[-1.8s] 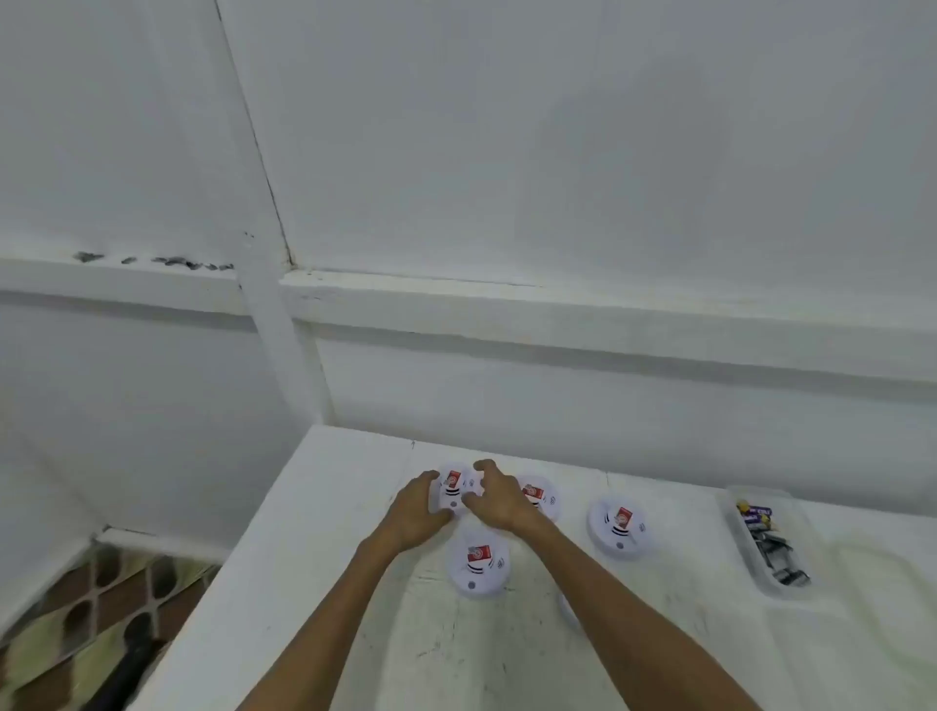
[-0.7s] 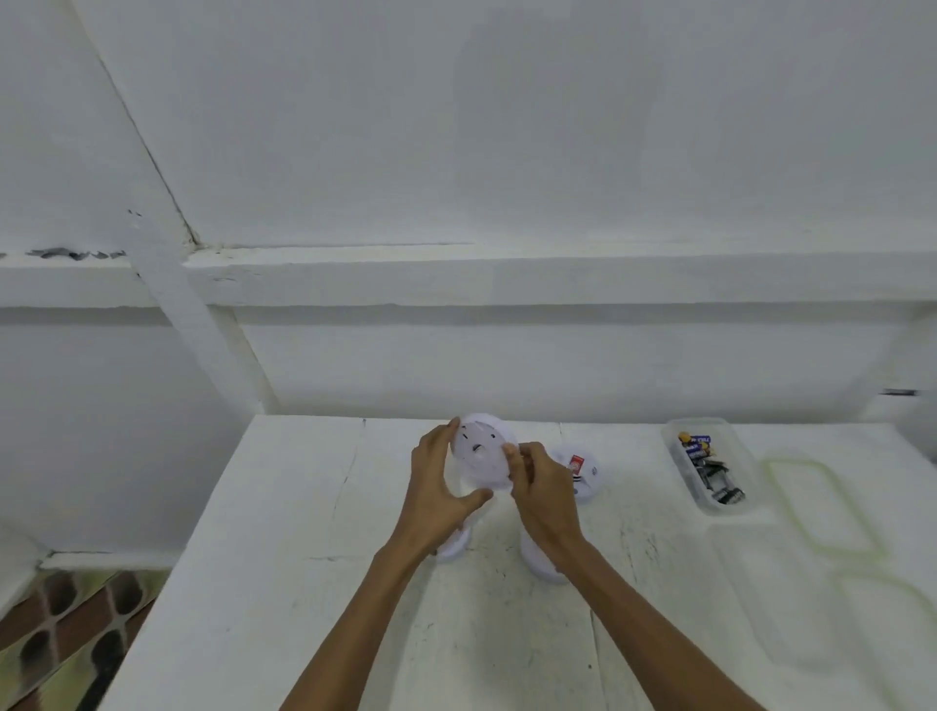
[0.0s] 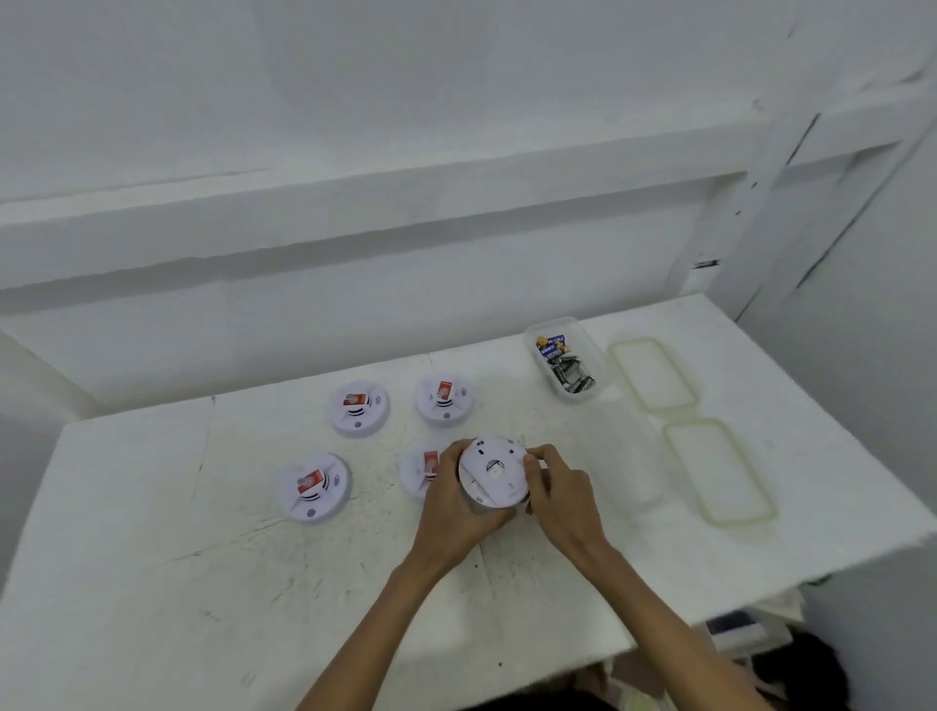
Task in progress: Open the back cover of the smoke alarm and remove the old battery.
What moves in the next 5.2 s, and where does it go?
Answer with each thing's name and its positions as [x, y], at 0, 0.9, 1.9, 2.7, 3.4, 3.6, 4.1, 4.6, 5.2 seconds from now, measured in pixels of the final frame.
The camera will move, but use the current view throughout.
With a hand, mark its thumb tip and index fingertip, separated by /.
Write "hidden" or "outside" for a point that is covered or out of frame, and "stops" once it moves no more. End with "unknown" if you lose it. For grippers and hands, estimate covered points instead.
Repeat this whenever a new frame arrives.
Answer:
white round smoke alarm: [492, 475] [489, 518] [495, 508] [501, 505] [505, 498] [502, 496] [501, 490] [512, 474] [511, 475]
white round back cover: [493, 471] [491, 502] [546, 474] [551, 481] stops
black and silver battery: hidden hidden [490, 486] [497, 482] [505, 471] [502, 470] [516, 470] [522, 457] [523, 455]
left hand: [513, 506]/[481, 449] [510, 551]/[484, 490] [516, 547]/[478, 477] [525, 528]/[472, 467] [536, 523]/[489, 461] [513, 525]/[484, 458] [528, 514]/[481, 461] [535, 502]/[489, 448] [537, 497]/[494, 446]
right hand: [529, 458]/[524, 463] [487, 536]/[499, 485] [552, 495]/[548, 473] [498, 514]/[502, 479] [498, 469]/[496, 462] [500, 469]/[493, 463] [515, 472]/[513, 460] [515, 453]/[519, 447] [521, 455]/[523, 445]

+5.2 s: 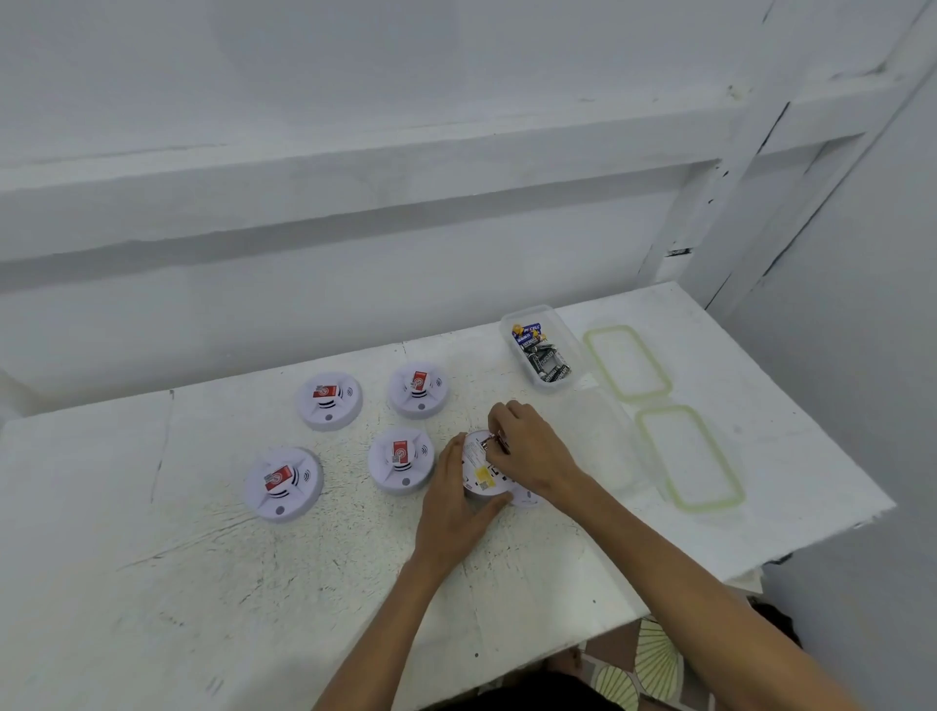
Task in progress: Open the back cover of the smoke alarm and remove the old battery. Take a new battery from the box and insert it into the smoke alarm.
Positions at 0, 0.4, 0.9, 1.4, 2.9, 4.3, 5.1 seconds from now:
black and silver battery: [498, 444] [566, 403] [573, 423] hidden [571, 438] stops
black and silver battery: hidden [495, 454] [495, 454] [496, 454] [484, 461] [575, 412] [590, 445]
right hand: [495, 444]/[498, 434] [550, 402]/[549, 392] [571, 426]/[567, 423] [569, 410]/[558, 405] [522, 456]/[508, 468] [583, 417]/[590, 414] [593, 455]/[582, 446]

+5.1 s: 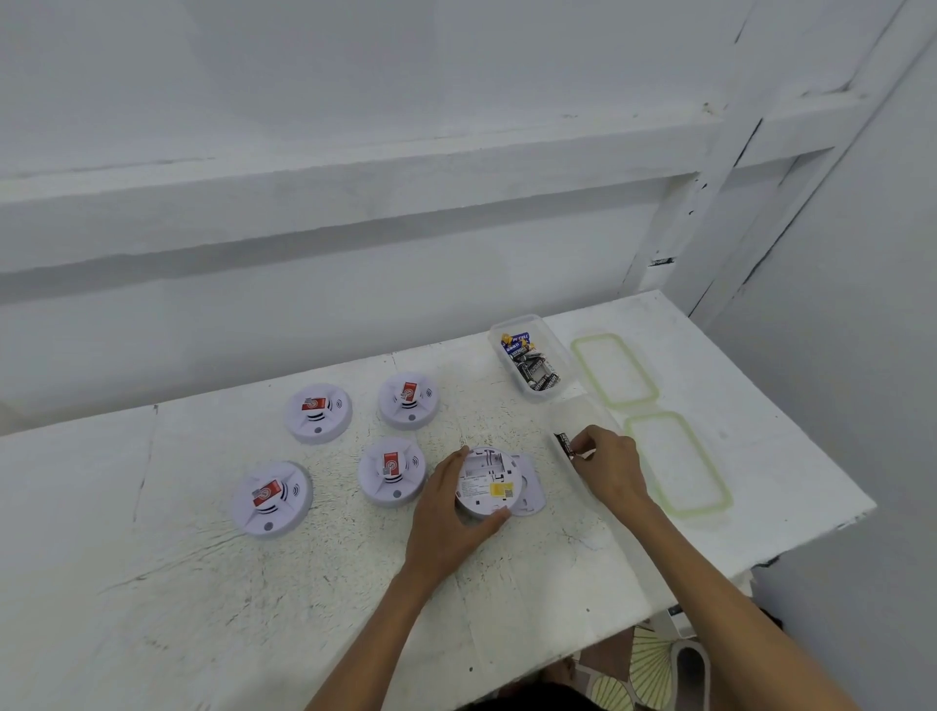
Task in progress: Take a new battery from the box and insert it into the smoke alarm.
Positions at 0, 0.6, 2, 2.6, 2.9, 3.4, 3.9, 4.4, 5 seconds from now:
black AA battery: hidden hidden [539, 351] [483, 446] [488, 448] [486, 446] [484, 450] [476, 456] [487, 454]
right hand: [583, 463]/[573, 454] [562, 381]/[554, 373] [539, 355]/[545, 348] [478, 446]/[475, 444] [469, 453]/[469, 437] [458, 450]/[475, 433] [468, 453]/[480, 433] [489, 442]/[480, 433] [554, 364]/[543, 354]

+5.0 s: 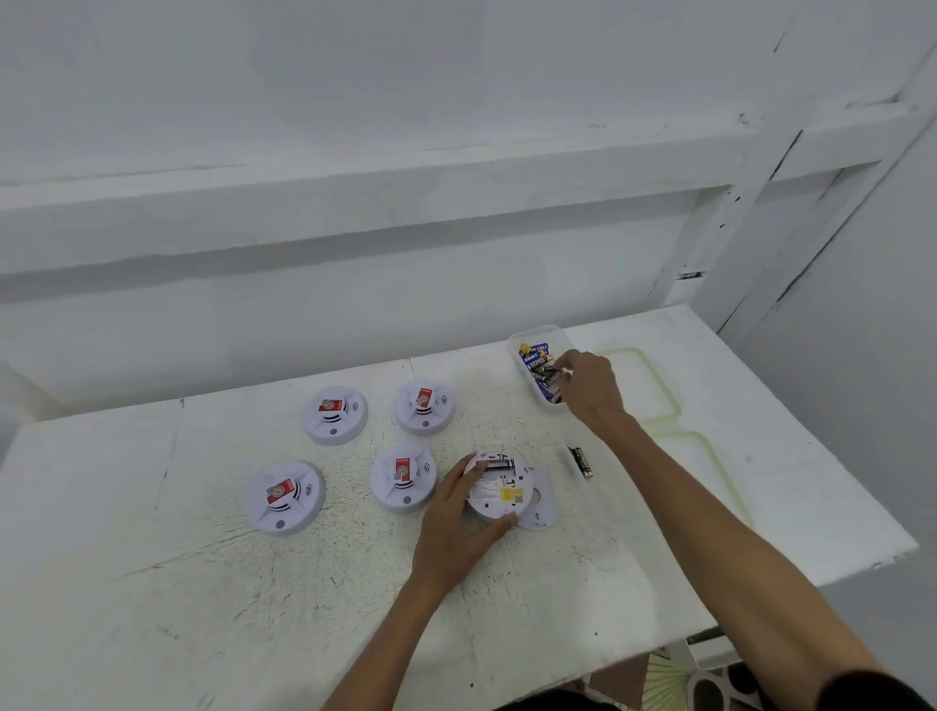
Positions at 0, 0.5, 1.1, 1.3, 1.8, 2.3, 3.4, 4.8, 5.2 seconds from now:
black AA battery: hidden hidden hidden hidden [565, 360] [539, 366] [492, 459] stops
left hand: [517, 514]/[486, 458] [516, 512]/[486, 458] [517, 512]/[485, 458] [516, 513]/[486, 457] [517, 512]/[487, 458] [517, 513]/[487, 459] [513, 513]/[476, 458] [512, 512]/[467, 451] [512, 505]/[462, 443]
right hand: [571, 376]/[561, 366] [572, 391]/[567, 382] [554, 395]/[544, 384] [552, 396]/[543, 387] [573, 355]/[575, 348] [533, 364]/[542, 377] [491, 448]/[510, 450] [502, 493]/[513, 460] [500, 495]/[500, 477]

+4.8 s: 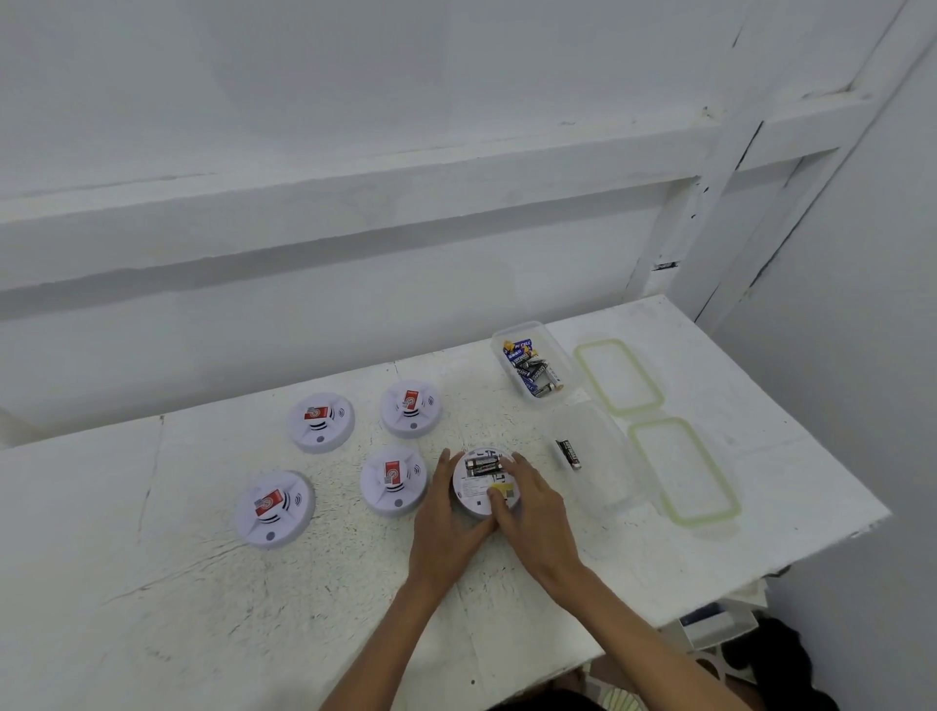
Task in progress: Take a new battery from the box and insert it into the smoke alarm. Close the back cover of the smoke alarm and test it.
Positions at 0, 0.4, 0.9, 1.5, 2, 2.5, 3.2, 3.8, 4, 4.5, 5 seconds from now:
white round back cover: hidden hidden [522, 483] [527, 485] [529, 485] [490, 473] [477, 473] stops
black AA battery: [486, 471] [486, 470] [473, 465] [472, 465] [473, 465] [462, 468] hidden hidden hidden hidden hidden
black AA battery: [483, 462] [485, 460] [473, 456] [471, 456] [472, 456] [462, 459] hidden hidden hidden hidden hidden
left hand: [504, 509]/[457, 451] [504, 502]/[452, 443] [499, 504]/[454, 453] [501, 501]/[454, 455] [500, 503]/[455, 454] [476, 499]/[455, 455] [499, 505]/[450, 451] stops
right hand: [494, 490]/[503, 457] [491, 492]/[491, 475] [522, 497]/[522, 468] [511, 506]/[511, 477] [511, 495]/[521, 463] [482, 492]/[496, 437] [471, 490]/[495, 445] [470, 491]/[495, 452] [468, 494]/[498, 448] [476, 492]/[491, 451] [477, 491]/[485, 444]

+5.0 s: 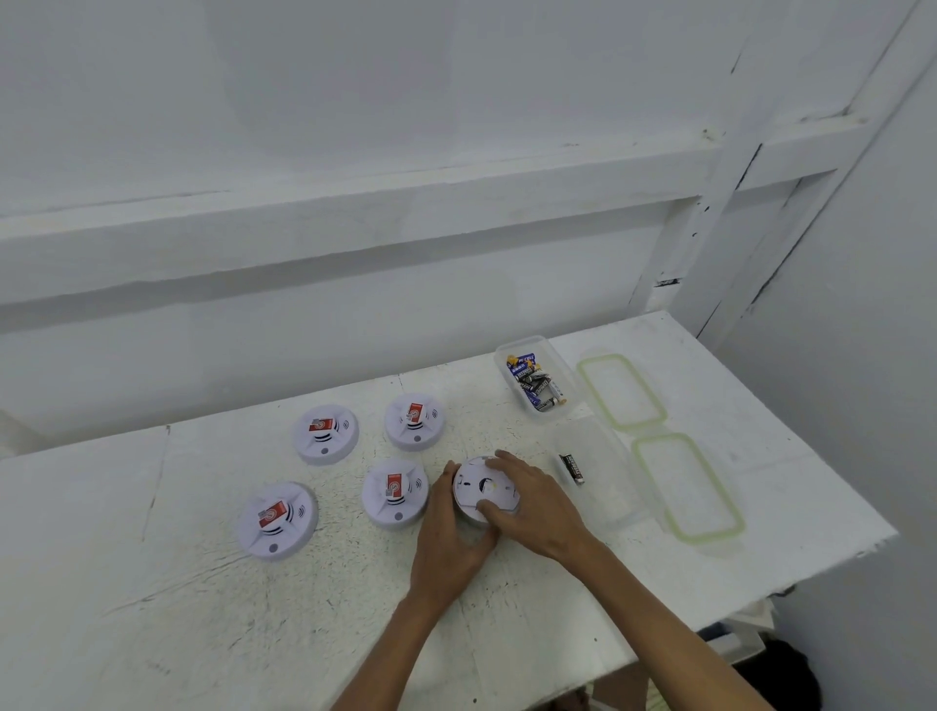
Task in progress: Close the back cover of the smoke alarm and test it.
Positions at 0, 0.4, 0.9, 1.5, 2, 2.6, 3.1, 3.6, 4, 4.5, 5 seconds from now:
left hand: [505, 521]/[457, 462] [504, 519]/[454, 467] [502, 516]/[454, 467] [491, 514]/[464, 469] [491, 502]/[460, 461] [496, 507]/[459, 463] [497, 506]/[462, 464] [471, 499]/[463, 466] stops
right hand: [481, 505]/[488, 458] [478, 505]/[494, 462] [495, 504]/[503, 458] [510, 485]/[509, 488] [517, 478]/[514, 503] [522, 483]/[524, 513] stops

